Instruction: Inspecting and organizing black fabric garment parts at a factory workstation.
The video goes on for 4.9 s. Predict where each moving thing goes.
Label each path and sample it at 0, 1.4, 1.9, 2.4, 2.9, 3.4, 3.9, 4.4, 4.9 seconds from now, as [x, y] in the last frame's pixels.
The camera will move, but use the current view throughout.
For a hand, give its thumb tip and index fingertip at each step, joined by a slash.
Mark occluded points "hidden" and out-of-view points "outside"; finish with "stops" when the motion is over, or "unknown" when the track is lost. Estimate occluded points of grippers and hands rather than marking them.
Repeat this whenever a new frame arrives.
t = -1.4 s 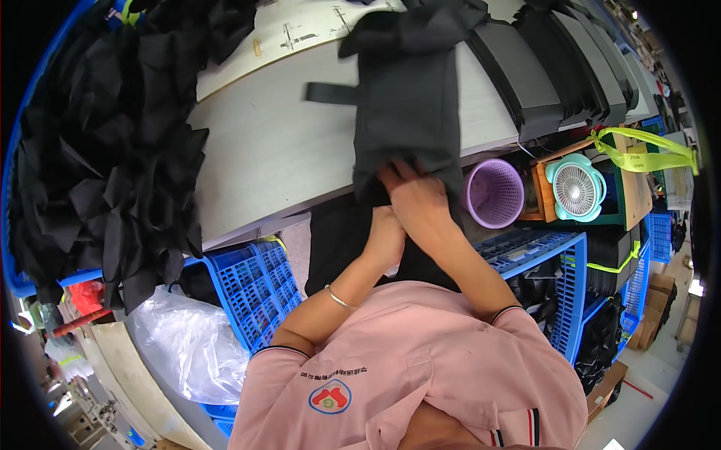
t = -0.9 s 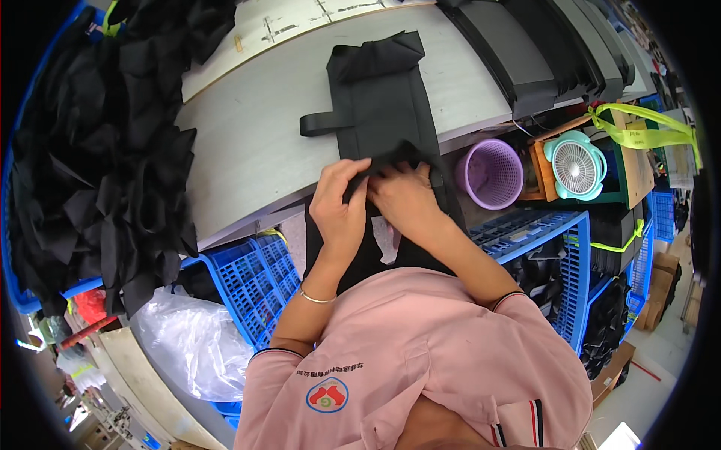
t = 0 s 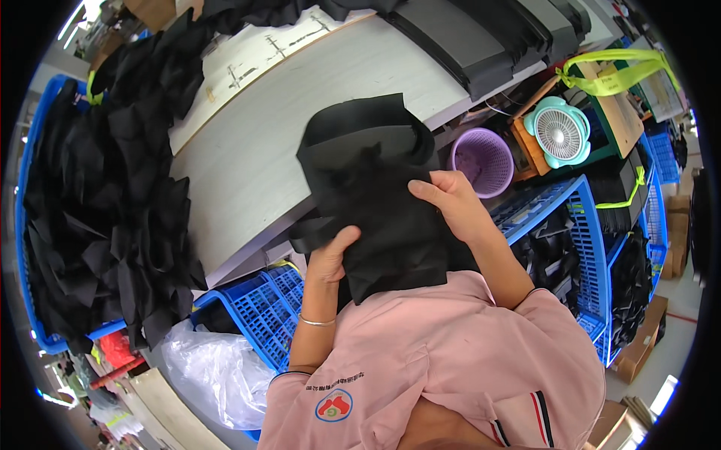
black fabric sleeve with strap loop: [381, 197] [541, 234] hidden hidden hidden hidden hidden hidden hidden
black fabric sleeve with strap loop: hidden outside outside outside [303, 124] [324, 135] [351, 122] [370, 140] [407, 174]
left hand: [350, 224]/[352, 201] [418, 344]/[447, 318] unknown
right hand: [411, 192]/[400, 186] [559, 241]/[559, 239] [509, 180]/[510, 172] [395, 20]/[382, 1] [371, 106]/[368, 95] [364, 179]/[351, 166] [354, 141]/[342, 139] [361, 155]/[352, 152] [362, 121]/[354, 119]

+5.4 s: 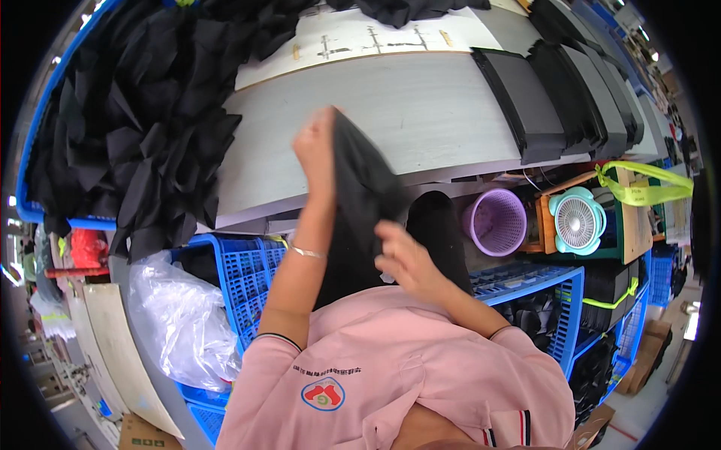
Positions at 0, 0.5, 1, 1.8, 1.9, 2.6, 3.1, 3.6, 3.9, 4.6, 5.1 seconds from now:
black fabric sleeve with strap loop: [363, 186] [403, 218] [419, 260] [347, 233] [340, 228] [379, 195] [371, 127] [392, 118] [406, 119] [411, 121] [399, 119]
left hand: [328, 110]/[342, 116] [398, 172]/[404, 165] [407, 242]/[424, 242] [362, 148]/[363, 141] [350, 150]/[352, 138] [363, 194]/[380, 179] [345, 162]/[354, 152] [347, 131]/[344, 113] [392, 141]/[399, 132] [379, 140]/[378, 127] [365, 140]/[370, 126]
right hand: [383, 257]/[381, 251] [417, 184]/[422, 160] [389, 194]/[386, 200] [405, 230]/[402, 220] [414, 237]/[409, 227] [428, 170]/[439, 145] [448, 105]/[451, 101] [408, 157]/[411, 146] [420, 144]/[424, 129] [438, 140]/[437, 134] [418, 170]/[411, 156]

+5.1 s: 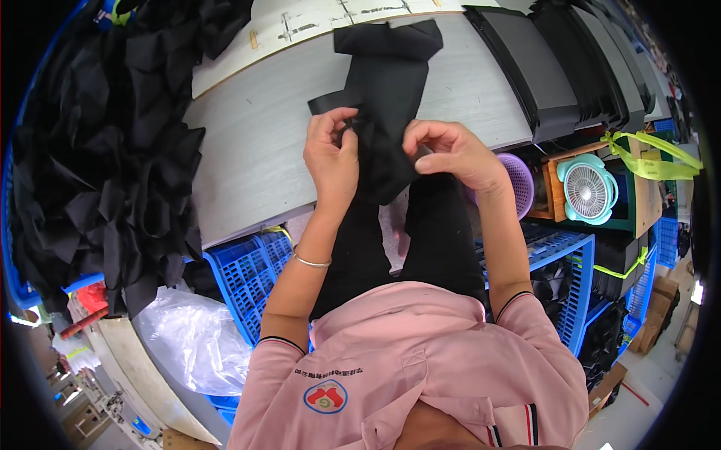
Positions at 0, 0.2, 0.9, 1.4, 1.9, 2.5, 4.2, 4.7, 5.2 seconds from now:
black fabric sleeve with strap loop: [385, 107] [385, 101] [374, 99] [370, 99] [364, 82] [365, 89] [392, 84] [451, 114] [445, 126]
flat dark gray stiffener panel: [532, 65] [532, 65] [532, 65] [532, 65] [532, 65] [531, 61] [433, 219] hidden hidden
left hand: [349, 132]/[352, 115] [347, 131]/[351, 114] [362, 133]/[352, 114] [326, 127]/[316, 109] [322, 129]/[296, 109] [397, 185]/[396, 169] [382, 160]/[398, 143] [428, 229]/[424, 175] [420, 201]/[432, 155]
right hand: [416, 169]/[406, 151] [385, 196]/[387, 171] [355, 180]/[363, 166] [419, 130]/[437, 146] [446, 113]/[465, 90] [538, 85]/[541, 87] [441, 205]/[440, 171] [468, 134]/[450, 121] [469, 152]/[444, 130]

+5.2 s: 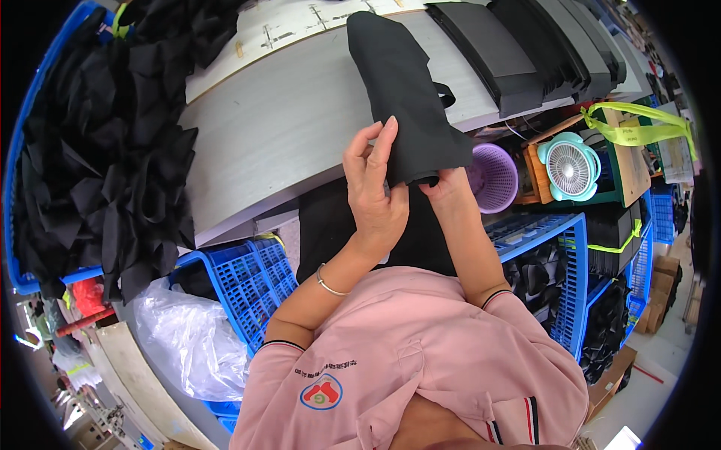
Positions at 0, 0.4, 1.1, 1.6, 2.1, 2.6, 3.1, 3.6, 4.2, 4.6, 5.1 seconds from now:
black fabric sleeve with strap loop: [406, 101] [401, 104] [376, 92] [383, 95] [371, 109] [358, 157] [388, 185] [387, 196] [377, 187] [467, 219] [574, 329]
left hand: [391, 172]/[394, 123] [392, 177]/[388, 121] [345, 156]/[353, 138] [393, 186]/[399, 180] [349, 190]/[336, 177] [339, 180]/[345, 168] [367, 212]/[363, 196] [364, 200]/[367, 186] [360, 193]/[353, 180] [397, 195]/[396, 175] [399, 207]/[402, 197]
right hand: [432, 123]/[409, 109] [426, 137]/[407, 113] [390, 143]/[388, 133] [369, 169]/[359, 145] [346, 178]/[352, 163] [368, 240]/[367, 234] [425, 172]/[411, 173] [411, 165]/[407, 171] [392, 184]/[410, 171] [496, 226]/[496, 221] [575, 333]/[578, 338]

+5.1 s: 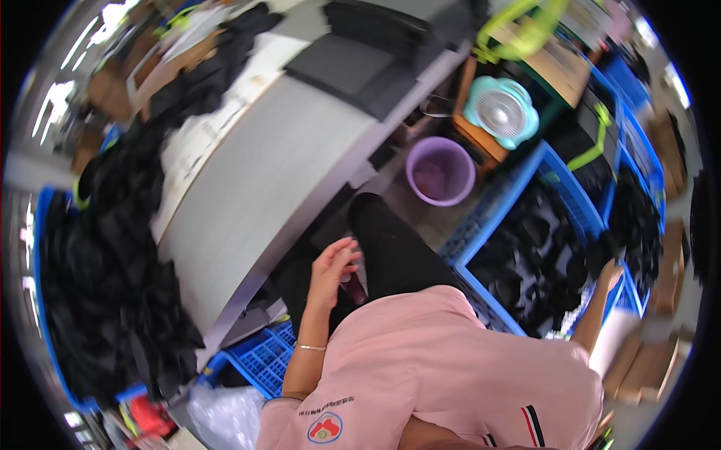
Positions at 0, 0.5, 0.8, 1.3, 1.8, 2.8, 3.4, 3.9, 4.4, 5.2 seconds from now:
black fabric sleeve with strap loop: hidden [200, 92] [200, 92] [202, 89] [210, 174] [303, 223] [326, 240] [300, 186] [323, 327] [253, 240]
left hand: [346, 250]/[349, 239] [288, 254]/[286, 241] [253, 215]/[245, 204] [248, 107]/[232, 100] [286, 185]/[261, 165] [376, 274]/[368, 256] [272, 204]/[262, 201] [342, 231]/[332, 220] [165, 215]/[176, 213] [236, 219]/[242, 214]
right hand: [606, 254]/[612, 256] [317, 168]/[304, 157] [282, 171]/[273, 159] [286, 167]/[279, 161] [290, 152]/[286, 149] [286, 204]/[277, 198] [322, 213]/[312, 202] [302, 176]/[295, 165] [343, 296]/[324, 301] [315, 277]/[313, 277]

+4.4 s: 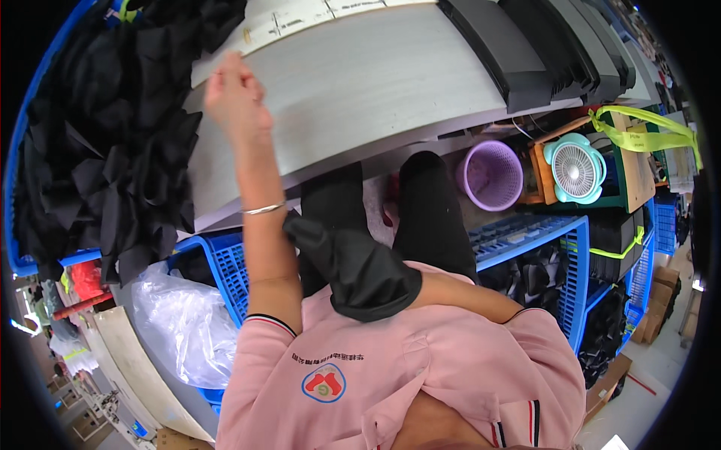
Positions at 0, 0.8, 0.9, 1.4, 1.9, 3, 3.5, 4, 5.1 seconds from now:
black fabric sleeve with strap loop: [360, 270] [375, 141] [329, 156] [398, 176] [384, 214] [329, 142] [323, 182] [335, 202] [327, 171]
left hand: [239, 53]/[253, 58] [325, 103]/[334, 101] [295, 84]/[304, 84] [383, 141]/[379, 142] [335, 149]/[354, 156] [324, 144]/[323, 131] [349, 148]/[344, 123] [341, 196]/[342, 176] [378, 161]/[374, 132]
right hand: [373, 240]/[350, 235] [377, 212]/[369, 209] [381, 235]/[370, 231] [400, 152]/[426, 107] [397, 178]/[373, 194] [368, 193]/[374, 167] [339, 264]/[334, 256] [384, 170]/[411, 127] [408, 153]/[416, 117]

